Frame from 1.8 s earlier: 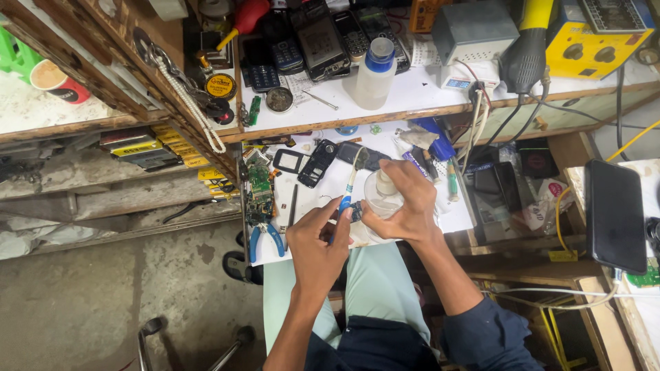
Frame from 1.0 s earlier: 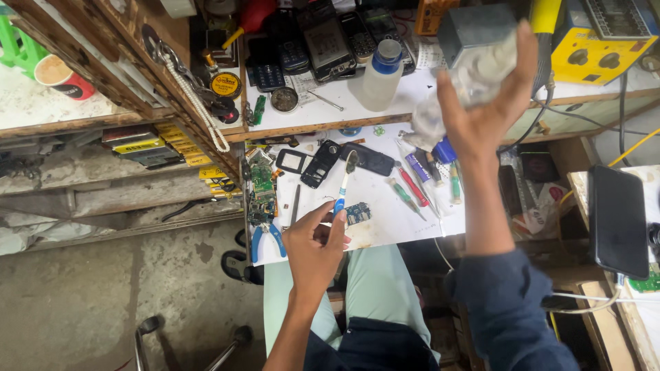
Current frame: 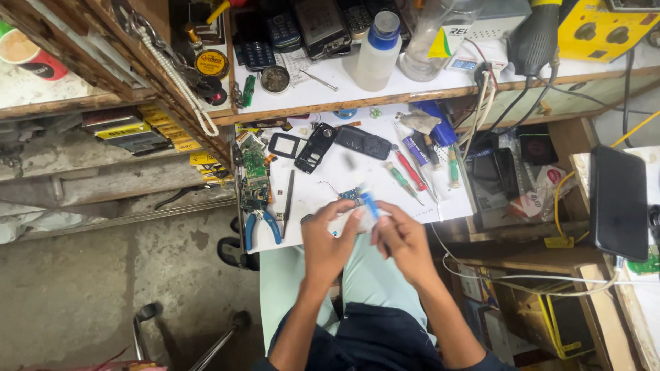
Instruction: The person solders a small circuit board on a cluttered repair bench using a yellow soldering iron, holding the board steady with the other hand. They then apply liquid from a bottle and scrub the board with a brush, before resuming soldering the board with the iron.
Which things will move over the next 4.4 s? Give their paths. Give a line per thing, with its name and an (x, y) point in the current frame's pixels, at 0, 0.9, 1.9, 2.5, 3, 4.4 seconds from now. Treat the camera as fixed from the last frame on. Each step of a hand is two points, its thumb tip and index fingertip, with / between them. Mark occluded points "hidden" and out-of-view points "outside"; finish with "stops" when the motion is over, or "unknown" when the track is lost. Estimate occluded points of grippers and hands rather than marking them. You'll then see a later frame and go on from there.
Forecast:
blue and white toothbrush: (368, 201) (372, 241) (355, 229) (355, 225) (358, 222) (349, 215)
left hand: (356, 210)/(351, 203) (330, 228)/(333, 219) (334, 219)/(334, 215) (333, 217)/(333, 213) stops
right hand: (383, 219)/(374, 208) (378, 260)/(375, 234) (366, 252)/(361, 230) (368, 250)/(362, 228) (372, 247)/(366, 226) (365, 243)/(357, 220)

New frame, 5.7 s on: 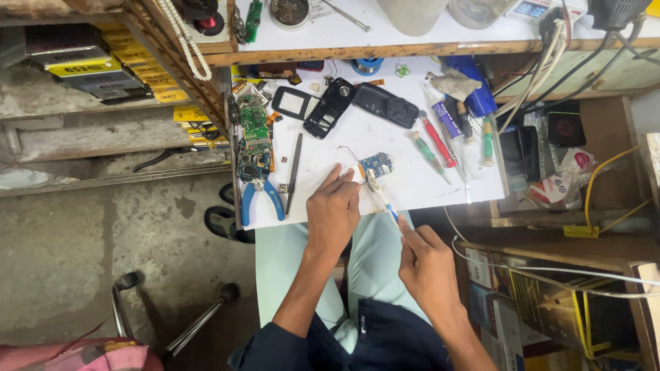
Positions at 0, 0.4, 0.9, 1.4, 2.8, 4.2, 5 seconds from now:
blue and white toothbrush: (390, 209) (389, 203) (385, 196) (395, 185) (424, 186) (410, 183) (416, 180)
right hand: (406, 241)/(399, 216) (406, 234)/(400, 209) (402, 226)/(394, 200) (405, 217)/(396, 191) (428, 220)/(426, 194) (425, 208)/(420, 186) (429, 207)/(424, 185)

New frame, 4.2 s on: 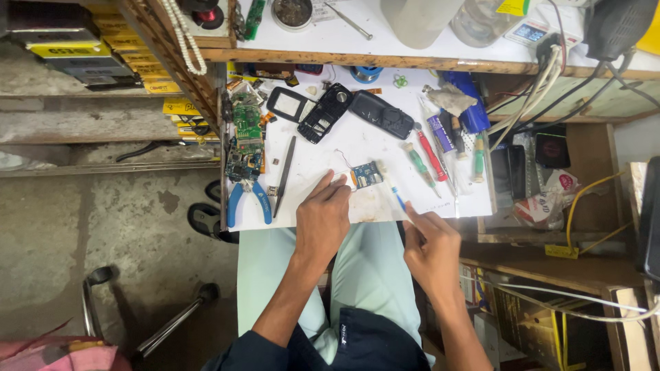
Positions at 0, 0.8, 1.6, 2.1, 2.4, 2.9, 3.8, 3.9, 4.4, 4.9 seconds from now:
blue and white toothbrush: (398, 197) (404, 194) (397, 206) (383, 211) (375, 212) (380, 217) (396, 200) (405, 204) (384, 224) (375, 212)
right hand: (411, 223)/(408, 200) (415, 222)/(411, 200) (413, 237)/(407, 214) (400, 235)/(394, 218) (396, 234)/(391, 213) (400, 239)/(396, 219) (410, 227)/(408, 205) (414, 226)/(414, 203) (401, 248)/(397, 235) (390, 241)/(386, 218)

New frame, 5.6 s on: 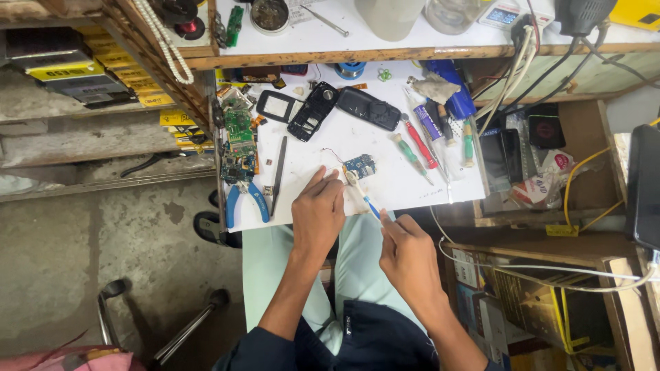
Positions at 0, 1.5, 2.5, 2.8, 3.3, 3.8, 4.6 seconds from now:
blue and white toothbrush: (370, 206) (376, 183) (387, 195) (407, 182) (366, 155) (265, 139) (268, 161)
left hand: (339, 189)/(339, 187) (340, 189)/(341, 190) (341, 188)/(341, 187) (341, 188)/(342, 185) (340, 190)/(341, 184) (344, 195)/(341, 171) (343, 188)/(342, 181)
right hand: (385, 229)/(381, 208) (387, 214)/(384, 191) (403, 219)/(401, 200) (416, 205)/(417, 187) (385, 170)/(377, 156) (257, 169)/(257, 150) (436, 91)/(432, 72)

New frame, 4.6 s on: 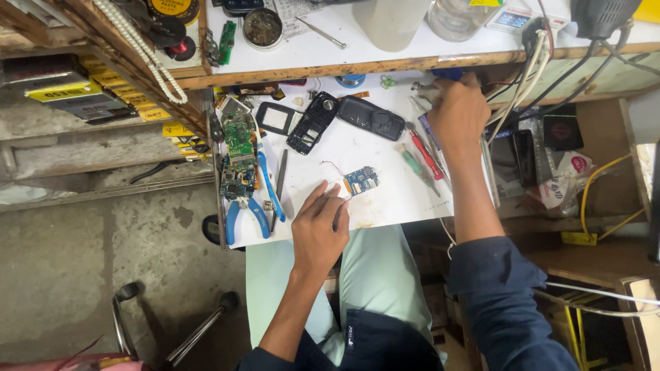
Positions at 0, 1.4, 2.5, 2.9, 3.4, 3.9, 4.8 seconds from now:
crumpled gray rag: (434, 95) (346, 178) (345, 174) (439, 110) (441, 88) stops
thin metal screwdriver: (322, 33) (322, 33) (322, 33) (322, 33) (322, 33) (321, 29) outside
right hand: (440, 102)/(436, 82) (356, 201)/(344, 190) (349, 204)/(343, 192) (446, 118)/(439, 108) (374, 94)/(364, 81) (334, 41)/(334, 30) outside

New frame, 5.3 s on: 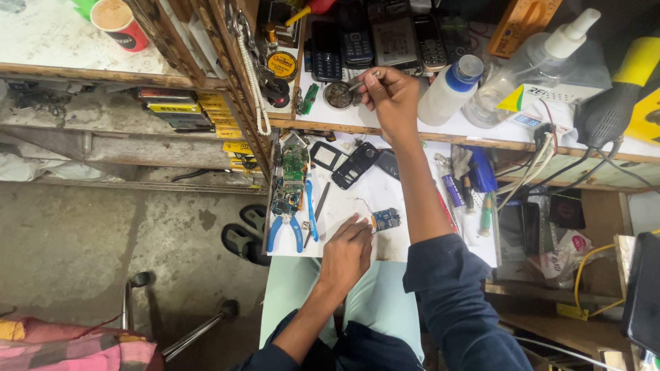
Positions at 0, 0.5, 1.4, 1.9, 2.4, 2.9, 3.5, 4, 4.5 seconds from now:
thin metal screwdriver: (364, 81) (361, 84) (410, 217) (400, 223) (398, 220) (392, 216) stops
right hand: (359, 63)/(352, 68) (357, 65)/(348, 70) (418, 203)/(411, 205) (406, 219)/(399, 218) (404, 218)/(398, 217) (401, 209)/(395, 213) stops

